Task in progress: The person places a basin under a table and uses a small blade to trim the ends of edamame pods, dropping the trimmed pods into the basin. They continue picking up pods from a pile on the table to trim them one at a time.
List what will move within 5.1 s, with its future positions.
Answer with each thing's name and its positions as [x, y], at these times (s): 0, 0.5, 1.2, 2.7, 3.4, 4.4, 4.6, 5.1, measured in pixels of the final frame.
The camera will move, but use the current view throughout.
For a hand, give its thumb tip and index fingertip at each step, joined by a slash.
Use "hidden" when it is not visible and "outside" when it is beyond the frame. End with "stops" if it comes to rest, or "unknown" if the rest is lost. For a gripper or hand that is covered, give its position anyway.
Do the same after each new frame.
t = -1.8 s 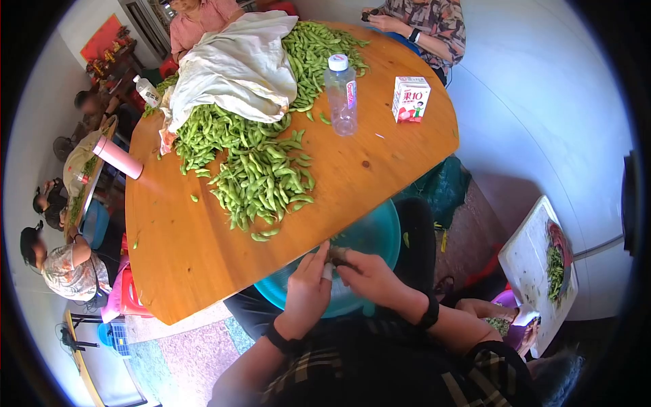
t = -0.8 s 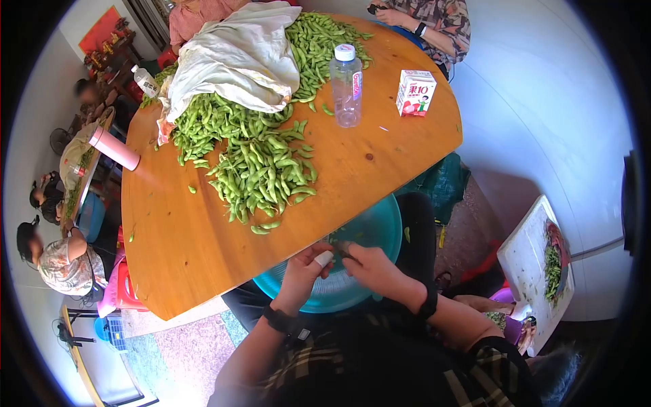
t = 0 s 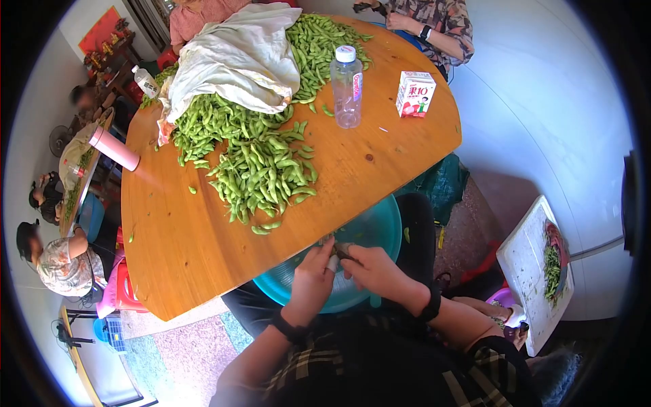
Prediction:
small dark blade: [343, 252] [344, 250] [340, 250] [335, 245] [349, 248] [353, 253] [353, 251] [355, 264]
green edamame pod: [271, 226] [271, 226] [271, 226] [325, 244] [335, 251] [339, 253] [338, 252] [343, 269]
left hand: [334, 261]/[333, 239] [333, 259]/[333, 241] [327, 255]/[335, 241] [320, 256]/[319, 233] [327, 255]/[333, 244] [331, 252]/[339, 248] [325, 250]/[331, 244] [335, 268]/[340, 264]
right hand: [344, 263]/[339, 262] [346, 258]/[342, 255] [340, 259]/[340, 255] [334, 255]/[342, 266] [350, 260]/[345, 259] [345, 262]/[346, 262] [344, 259]/[349, 259] [346, 274]/[349, 270]

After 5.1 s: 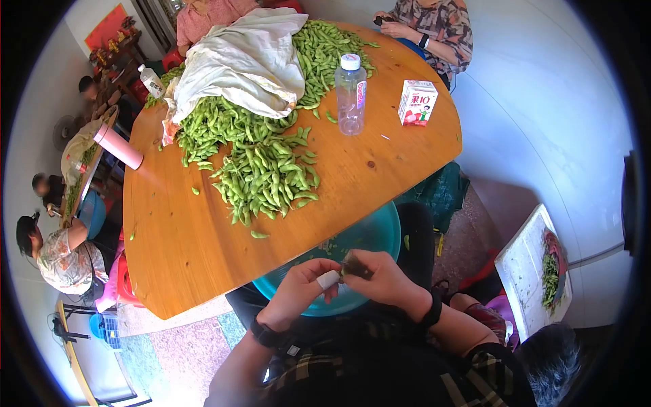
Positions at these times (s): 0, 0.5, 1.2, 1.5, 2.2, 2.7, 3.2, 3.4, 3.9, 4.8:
small dark blade: [355, 268] [361, 264] [359, 268] [377, 257] [413, 224] [328, 261] [337, 263] [340, 262] [345, 259] [343, 267]
green edamame pod: [343, 273] [347, 273] [345, 276] [358, 269] hidden hidden hidden hidden hidden hidden
green edamame pod: [259, 235] [259, 235] [259, 235] [259, 235] [290, 248] [316, 258] [328, 258] [331, 260] [336, 261] [335, 266]
left hand: [335, 272]/[340, 267] [345, 273]/[346, 270] [337, 279]/[343, 274] [329, 277]/[335, 276] [256, 239]/[255, 230] [306, 254]/[309, 245] [325, 269]/[326, 243] [328, 270]/[330, 245] [335, 269]/[336, 250] [332, 276]/[335, 256]
right hand: [345, 278]/[349, 274] [352, 272]/[357, 270] [354, 277]/[357, 272] [370, 266]/[372, 262] [420, 234]/[418, 219] [337, 274]/[347, 274] [340, 276]/[344, 280] [343, 276]/[345, 278] [346, 270]/[343, 269] [344, 278]/[340, 279]

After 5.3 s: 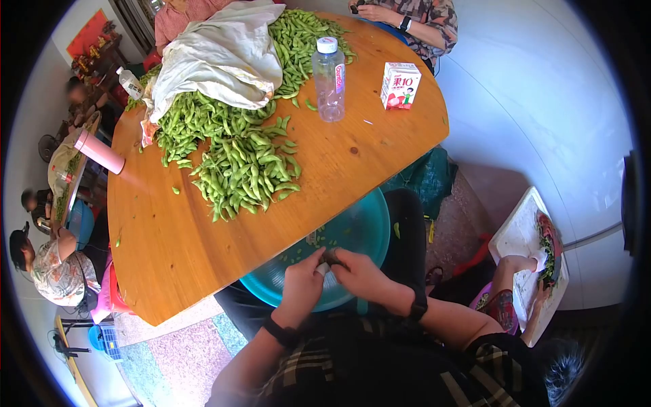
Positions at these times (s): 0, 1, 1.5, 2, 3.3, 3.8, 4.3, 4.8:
small dark blade: [332, 257] [365, 246] [448, 211] [396, 231] [337, 250] stops
left hand: [321, 266]/[321, 249] [325, 263]/[329, 250] [342, 238]/[336, 229] [357, 234]/[356, 231] [330, 260]/[325, 247] [330, 262]/[329, 249] [332, 264]/[329, 254] [327, 259]/[330, 255]
right hand: [334, 266]/[325, 260] [361, 251]/[371, 248] [440, 217]/[448, 213] [391, 236]/[396, 233] [341, 258]/[335, 255] [344, 267]/[333, 257] [344, 264]/[336, 259] [347, 263]/[342, 258]

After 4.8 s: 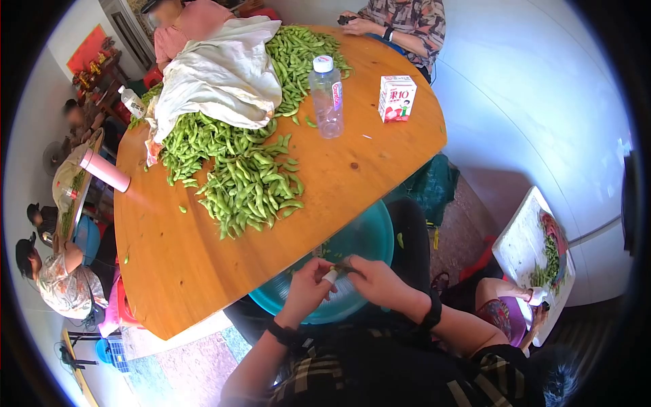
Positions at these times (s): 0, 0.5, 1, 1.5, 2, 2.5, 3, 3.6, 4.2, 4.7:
small dark blade: [346, 266] [411, 229] [403, 227] [334, 231] [335, 259] [345, 263] [340, 266] [339, 269] [331, 266] [333, 265]
green edamame pod: [337, 269] [401, 238] hidden hidden hidden hidden hidden hidden hidden hidden
green edamame pod: hidden hidden hidden [319, 224] [323, 256] [335, 267] [328, 267] [332, 277] [322, 266] [326, 265]
left hand: [332, 272]/[335, 268] [323, 280]/[331, 271] [279, 201]/[285, 186] [314, 236]/[312, 220] [325, 270]/[320, 247] [333, 275]/[332, 259] [329, 276]/[327, 257] [324, 280]/[329, 272] [326, 276]/[323, 259] [326, 276]/[325, 259]
right hand: [351, 276]/[347, 271] [418, 240]/[413, 231] [406, 233]/[406, 229] [337, 242]/[345, 250] [337, 269]/[336, 272] [345, 274]/[340, 274] [339, 277]/[335, 279] [343, 277]/[344, 275] [334, 275]/[338, 277] [334, 273]/[335, 274]

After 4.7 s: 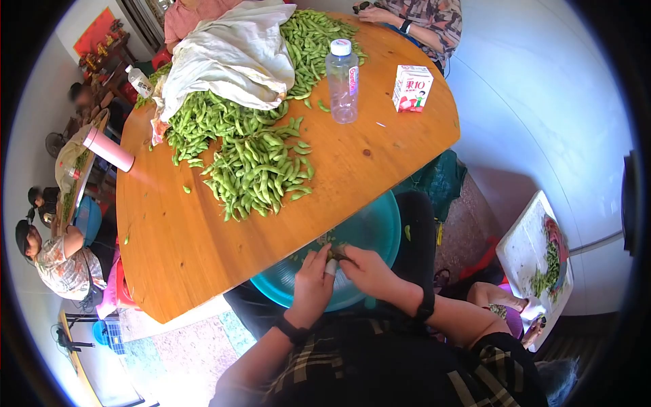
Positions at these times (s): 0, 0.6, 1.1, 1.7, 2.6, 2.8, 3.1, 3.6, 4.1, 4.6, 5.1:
small dark blade: [340, 253] [341, 248] [342, 248] [341, 244] [343, 247] [346, 253] [346, 253] [342, 253] [342, 262] [459, 209] [392, 218]
green edamame pod: [332, 253] [335, 251] [332, 250] [330, 246] [331, 255] [335, 257] [334, 257] [335, 259] [337, 255] [440, 219] hidden
left hand: [332, 264]/[331, 246] [327, 256]/[335, 246] [332, 260]/[328, 234] [321, 249]/[334, 247] [328, 258]/[328, 256] [331, 262]/[328, 256] [332, 263]/[328, 257] [322, 253]/[329, 246] [331, 257]/[343, 251] [322, 277]/[325, 267] [299, 194]/[301, 186]
right hand: [340, 262]/[341, 263] [343, 257]/[338, 257] [341, 258]/[341, 263] [339, 255]/[335, 255] [346, 258]/[340, 255] [346, 264]/[339, 258] [346, 264]/[340, 261] [341, 264]/[342, 256] [340, 268]/[345, 257] [445, 221]/[455, 209] [395, 229]/[391, 222]

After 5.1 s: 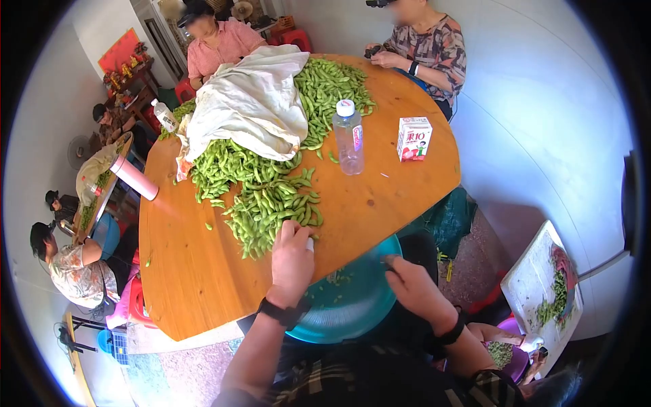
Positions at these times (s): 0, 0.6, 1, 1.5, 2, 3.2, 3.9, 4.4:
small dark blade: [388, 263] [326, 248] [342, 277] [352, 289] [352, 285] [352, 289] [345, 295] [345, 293]
green edamame pod: [310, 244] [314, 249] [333, 272] [344, 287] [340, 288] stops
left hand: [308, 240]/[310, 233] [310, 257]/[311, 236] [330, 286]/[331, 260] [340, 300]/[343, 278] [342, 300]/[344, 279] [333, 294]/[336, 288] [334, 303]/[337, 283] [334, 301]/[338, 282]
right hand: [390, 272]/[386, 266] [329, 258]/[335, 269] [344, 288]/[351, 297] [352, 299]/[354, 303] [350, 294]/[349, 297] [352, 298]/[352, 296] [345, 303]/[349, 310] [346, 302]/[349, 308]

